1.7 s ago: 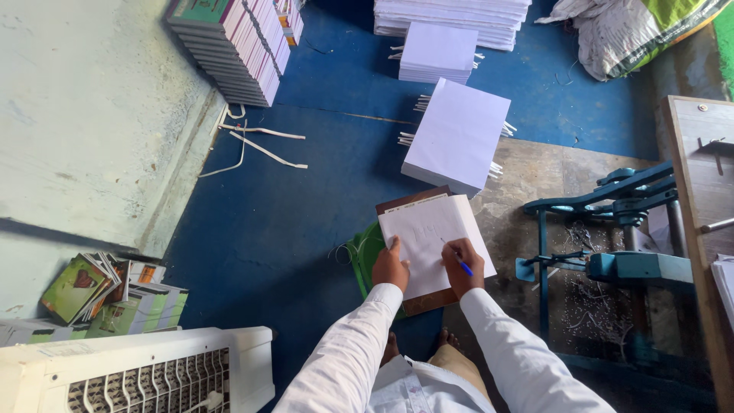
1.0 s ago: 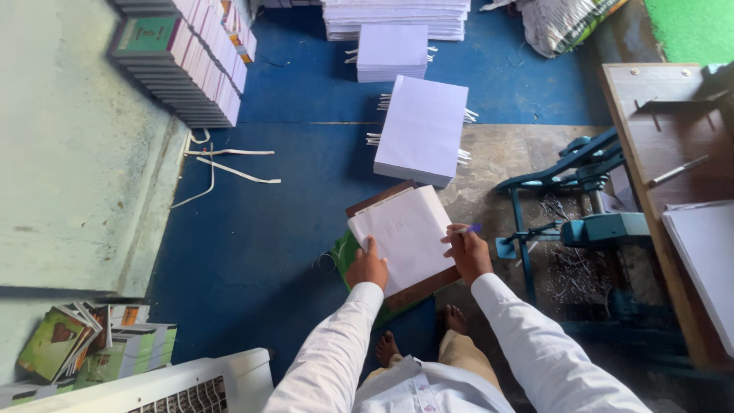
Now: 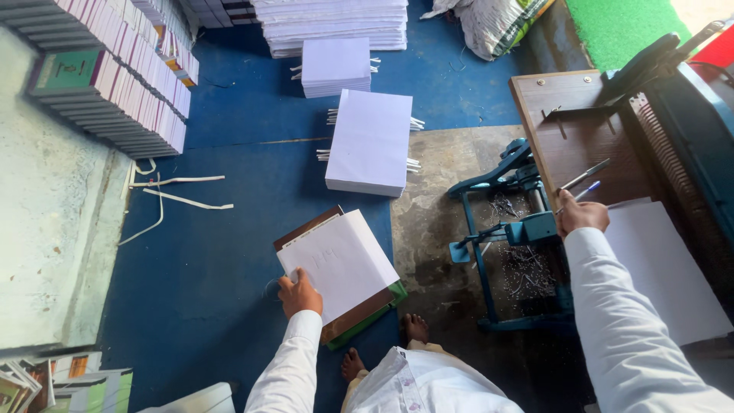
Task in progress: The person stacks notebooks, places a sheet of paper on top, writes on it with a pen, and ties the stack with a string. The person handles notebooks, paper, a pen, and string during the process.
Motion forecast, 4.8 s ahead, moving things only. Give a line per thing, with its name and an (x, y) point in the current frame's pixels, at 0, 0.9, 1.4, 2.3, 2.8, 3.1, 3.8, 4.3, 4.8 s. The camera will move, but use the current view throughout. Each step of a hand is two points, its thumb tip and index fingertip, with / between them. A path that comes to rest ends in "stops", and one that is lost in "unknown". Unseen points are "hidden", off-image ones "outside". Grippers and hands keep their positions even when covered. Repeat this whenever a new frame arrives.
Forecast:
left hand: (312, 290)/(298, 267) (312, 289)/(298, 266) (311, 286)/(294, 265) (304, 285)/(295, 275) (308, 283)/(297, 275) (310, 278)/(304, 273) (274, 298)/(274, 293) (292, 290)/(291, 276) (304, 289)/(302, 285)
right hand: (562, 189)/(563, 213) (578, 189)/(584, 196) (423, 222)/(423, 218) (363, 257)/(365, 244) (363, 255)/(366, 249) (363, 257)/(364, 253) (381, 237)/(380, 243) (374, 240)/(371, 246) (373, 242)/(371, 247)

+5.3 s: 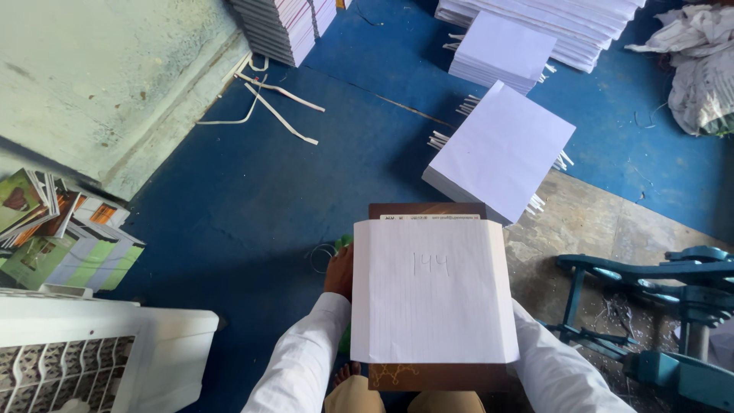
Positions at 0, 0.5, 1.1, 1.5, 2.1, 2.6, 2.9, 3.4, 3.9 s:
white string: (326, 255) (322, 263) (325, 275) (325, 273) (523, 290) (541, 300) (568, 306) (509, 291) (494, 252)
left hand: (366, 263)/(365, 246) (358, 274)/(356, 280) (320, 273)/(319, 275) (306, 276)/(302, 281) (304, 293)/(296, 296) (297, 288)/(289, 303) (324, 303)/(316, 317) (402, 311)/(385, 323) (448, 322)/(437, 318)
right hand: (463, 258)/(458, 264) (462, 246)/(458, 255) (510, 241)/(506, 254) (536, 256)/(533, 269) (645, 268)/(639, 284) (699, 266)/(681, 276) (726, 271)/(699, 281) (591, 279)/(563, 294) (535, 280)/(513, 259)

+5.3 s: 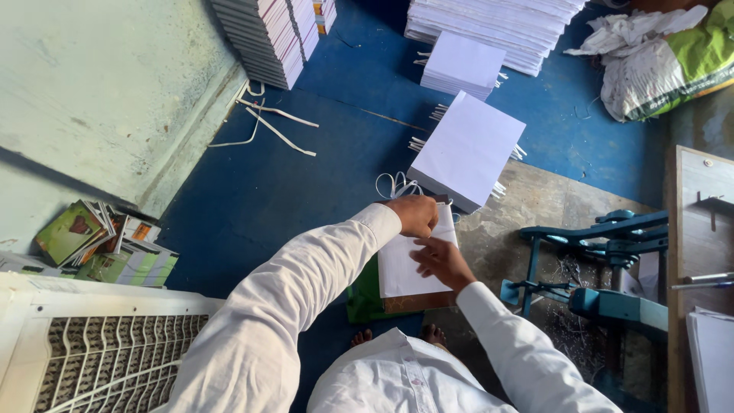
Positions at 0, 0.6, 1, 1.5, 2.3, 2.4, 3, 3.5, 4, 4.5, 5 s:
white string: (414, 211) (425, 230) (419, 227) (387, 193) (412, 236) (415, 234) (424, 223) (432, 226) (436, 224) (409, 229) (423, 229)
left hand: (424, 232)/(428, 232) (418, 231)/(416, 231) (407, 226)/(403, 224) (352, 154)/(353, 158) (384, 197)/(393, 186) (406, 205)/(422, 199) (415, 223)/(413, 220) (434, 218)/(431, 216) (445, 219)/(447, 217) (427, 216)/(429, 215) (410, 232)/(410, 229)
right hand: (416, 256)/(417, 247) (437, 237)/(436, 236) (437, 232)/(438, 233) (440, 229)/(439, 230) (439, 231)/(438, 232) (437, 230)/(437, 231) (434, 229)/(436, 230) (401, 239)/(398, 245) (371, 238)/(369, 226) (415, 231)/(411, 234) (440, 222)/(438, 224)

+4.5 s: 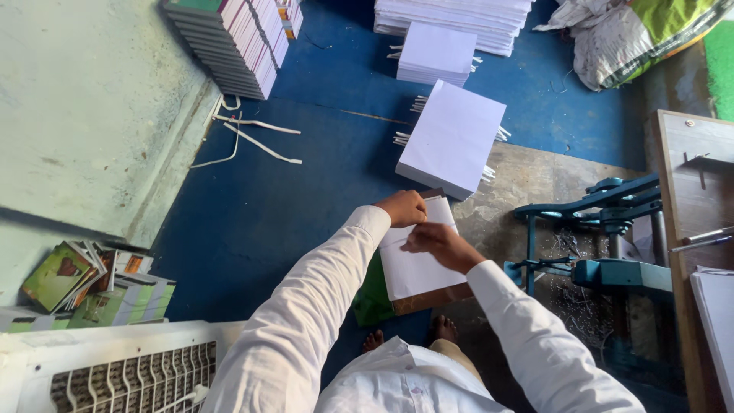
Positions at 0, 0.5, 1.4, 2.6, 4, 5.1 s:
white string: (407, 236) (421, 234) (419, 232) (426, 226) (433, 233) (431, 236)
left hand: (424, 222)/(425, 219) (408, 239)/(408, 236) (407, 210)/(402, 209) (415, 232)/(415, 232) (424, 235)/(419, 237) (424, 241)/(417, 239)
right hand: (413, 238)/(410, 242) (437, 225)/(435, 227) (435, 223)/(435, 222) (432, 211)/(435, 213) (464, 258)/(467, 281) (481, 278)/(445, 285)

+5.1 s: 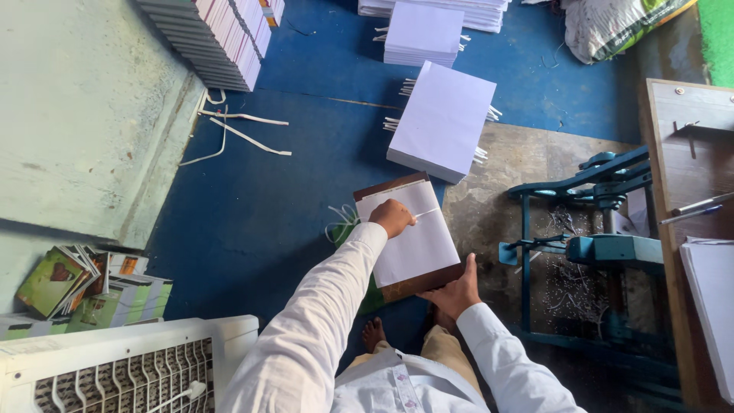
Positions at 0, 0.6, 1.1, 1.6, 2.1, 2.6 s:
white string: (422, 215) (418, 215) (414, 221) (407, 216) (401, 211) (403, 211)
left hand: (415, 220)/(408, 219) (413, 219)/(408, 218) (409, 223)/(406, 225) (395, 219)/(385, 226) (395, 215)/(387, 221) (391, 212)/(386, 217)
right hand: (473, 253)/(439, 263) (420, 231)/(428, 215) (424, 218)/(425, 230) (430, 210)/(432, 216) (430, 182)/(427, 197) (412, 186)/(420, 201)

